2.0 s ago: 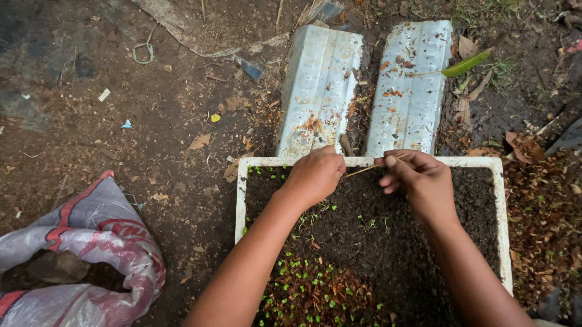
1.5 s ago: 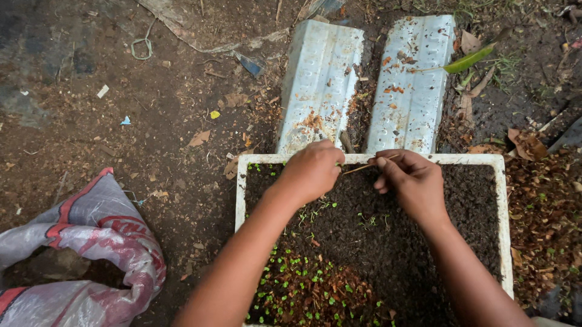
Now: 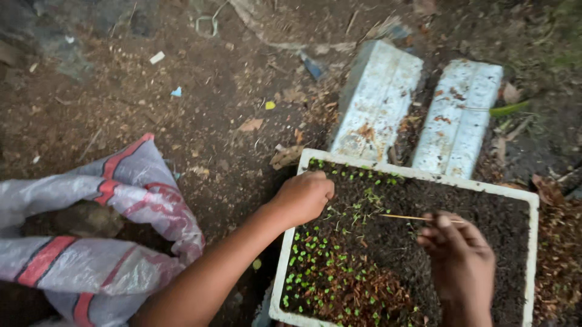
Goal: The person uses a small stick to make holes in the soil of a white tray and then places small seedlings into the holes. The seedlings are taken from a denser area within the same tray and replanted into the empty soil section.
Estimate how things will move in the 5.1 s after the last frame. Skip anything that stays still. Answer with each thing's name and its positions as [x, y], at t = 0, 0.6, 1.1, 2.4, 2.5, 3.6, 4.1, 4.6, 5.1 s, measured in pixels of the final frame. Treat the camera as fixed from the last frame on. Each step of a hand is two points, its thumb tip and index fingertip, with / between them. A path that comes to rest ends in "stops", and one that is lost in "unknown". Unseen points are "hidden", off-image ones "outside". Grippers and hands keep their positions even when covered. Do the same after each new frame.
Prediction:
thin wooden stick: [420, 218] [389, 212] [383, 207] [334, 159] [334, 159] [408, 197] [402, 214] [402, 213] [366, 184]
left hand: [322, 194]/[326, 202] [314, 204]/[321, 209] [311, 178]/[307, 182] [304, 160]/[304, 160] [304, 161]/[305, 161] [330, 184]/[329, 187] [348, 202]/[348, 206] [357, 195]/[350, 203] [301, 165]/[302, 162]
right hand: [440, 221]/[438, 215] [402, 212]/[398, 207] [398, 205]/[393, 201] [344, 152]/[345, 154] [344, 152]/[345, 155] [425, 198]/[424, 197] [419, 215]/[416, 213] [417, 214]/[415, 211] [383, 181]/[383, 180]

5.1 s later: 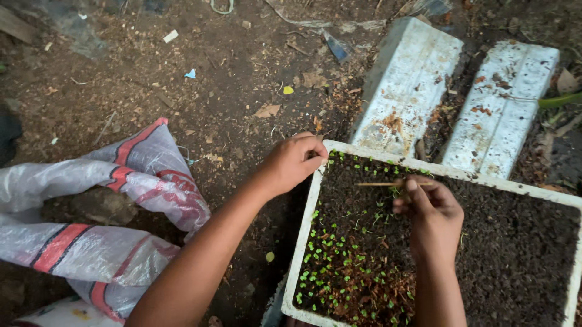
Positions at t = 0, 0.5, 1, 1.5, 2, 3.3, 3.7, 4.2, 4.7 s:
thin wooden stick: [393, 184] [370, 163] [369, 164] [360, 167] [447, 201] [460, 229] [468, 241] [480, 257] [506, 257]
small green seedling: hidden hidden hidden hidden hidden [398, 202] [449, 241] [441, 235] [421, 219]
left hand: [321, 161]/[323, 157] [335, 170]/[331, 168] [336, 165]/[333, 166] [326, 154]/[328, 152] [361, 178]/[360, 181] [394, 196]/[396, 195] [438, 238]/[444, 234] [432, 232]/[438, 233] [414, 215]/[416, 216]
right hand: [413, 183]/[412, 181] [381, 158]/[381, 159] [381, 159]/[380, 158] [370, 167]/[370, 163] [466, 207]/[468, 204] [482, 230]/[476, 235] [492, 256]/[484, 225] [446, 249]/[447, 239] [470, 249]/[469, 240]

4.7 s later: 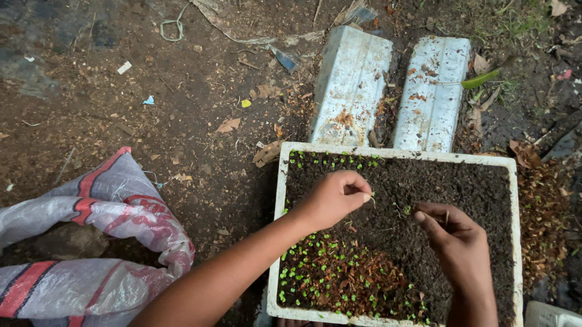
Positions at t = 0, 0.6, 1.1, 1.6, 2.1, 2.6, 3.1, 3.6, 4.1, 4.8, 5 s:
thin wooden stick: [447, 217] [429, 197] [344, 163] [336, 159] [330, 162] [326, 162] [378, 192] [346, 207] [350, 200] [345, 164] [347, 163]
small green seedling: [373, 198] [309, 159] hidden hidden hidden hidden hidden hidden hidden hidden hidden
left hand: [366, 196]/[369, 196] [299, 155]/[300, 159] [302, 167]/[300, 169] [304, 162]/[300, 166] [302, 155]/[304, 160] [300, 151]/[299, 151] [312, 179]/[314, 188] [309, 204]/[319, 203] [311, 191]/[308, 198] [310, 168]/[310, 167] [312, 169]/[312, 169]
right hand: [417, 216]/[417, 209] [446, 185]/[426, 176] [354, 161]/[354, 155] [344, 156]/[343, 150] [338, 159]/[336, 155] [326, 160]/[330, 156] [391, 198]/[389, 192] [355, 207]/[353, 203] [362, 203]/[360, 197] [354, 163]/[354, 161] [356, 159]/[357, 157]

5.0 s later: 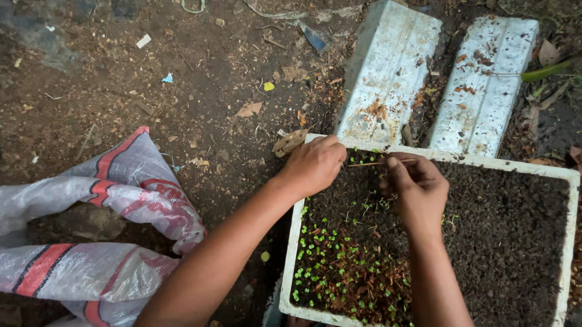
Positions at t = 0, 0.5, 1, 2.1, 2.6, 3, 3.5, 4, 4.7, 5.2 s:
thin wooden stick: [380, 163] [375, 163] [371, 166] [440, 202] [435, 201] [427, 189] [394, 163] [391, 162] [378, 162] [386, 165]
left hand: [337, 163]/[338, 163] [339, 166]/[341, 164] [332, 155]/[331, 155] [380, 177]/[375, 179] [374, 166]/[372, 180] [350, 158]/[348, 162] [353, 162]/[356, 163] [355, 157]/[360, 156] [350, 144]/[354, 148] [323, 175]/[327, 174]
right hand: [392, 160]/[392, 157] [386, 162]/[384, 160] [378, 167]/[382, 165] [457, 206]/[455, 204] [452, 206]/[450, 204] [443, 192]/[441, 188] [409, 158]/[408, 158] [408, 155]/[405, 156] [385, 161]/[385, 157] [406, 165]/[407, 164]

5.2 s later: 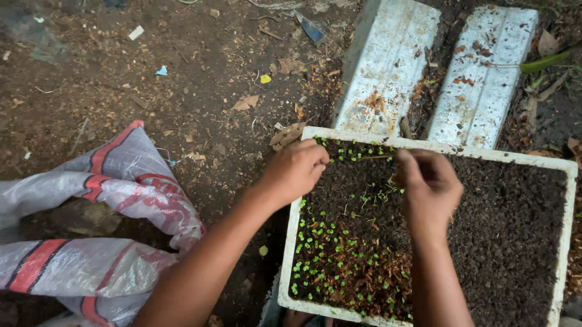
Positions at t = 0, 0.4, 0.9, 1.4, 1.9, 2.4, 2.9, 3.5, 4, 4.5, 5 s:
thin wooden stick: [384, 157] [402, 190] [442, 192] [433, 185] [438, 188] [429, 176] [401, 156] [399, 155] [388, 155] [398, 157] [468, 212]
left hand: [321, 168]/[324, 167] [325, 174]/[324, 179] [305, 121]/[307, 128] [387, 168]/[392, 174] [390, 171]/[393, 177] [359, 142]/[362, 141] [363, 155]/[370, 142] [363, 156]/[369, 143] [362, 140]/[369, 136] [351, 130]/[353, 131] [399, 184]/[398, 194]
right hand: [403, 157]/[405, 156] [417, 194]/[414, 190] [459, 195]/[457, 194] [451, 187]/[450, 185] [455, 191]/[456, 189] [448, 177]/[447, 176] [417, 151]/[416, 150] [413, 150]/[412, 150] [402, 153]/[399, 151] [416, 154]/[419, 156] [488, 217]/[486, 217]

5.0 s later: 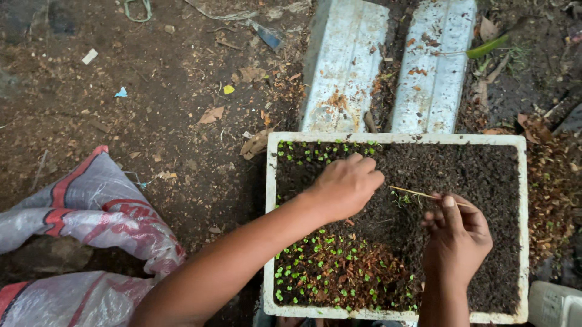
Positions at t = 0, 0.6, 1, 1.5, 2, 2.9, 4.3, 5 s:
thin wooden stick: [430, 196] [438, 198] [426, 200] [409, 203] [410, 178] [374, 151] [398, 191] [396, 193]
small green seedling: hidden [378, 177] [375, 185] [376, 188] [332, 153] hidden hidden hidden
left hand: [365, 178]/[366, 187] [378, 171]/[378, 173] [376, 180]/[373, 177] [371, 183]/[369, 181] [328, 152]/[332, 148] [329, 154]/[342, 147] [342, 187]/[348, 187] [349, 186]/[353, 192]
right hand: [449, 199]/[447, 200] [457, 201]/[454, 201] [429, 192]/[423, 180] [381, 200]/[383, 195] [437, 165]/[414, 155] [387, 145]/[382, 143] [413, 192]/[413, 187] [411, 191]/[409, 187]

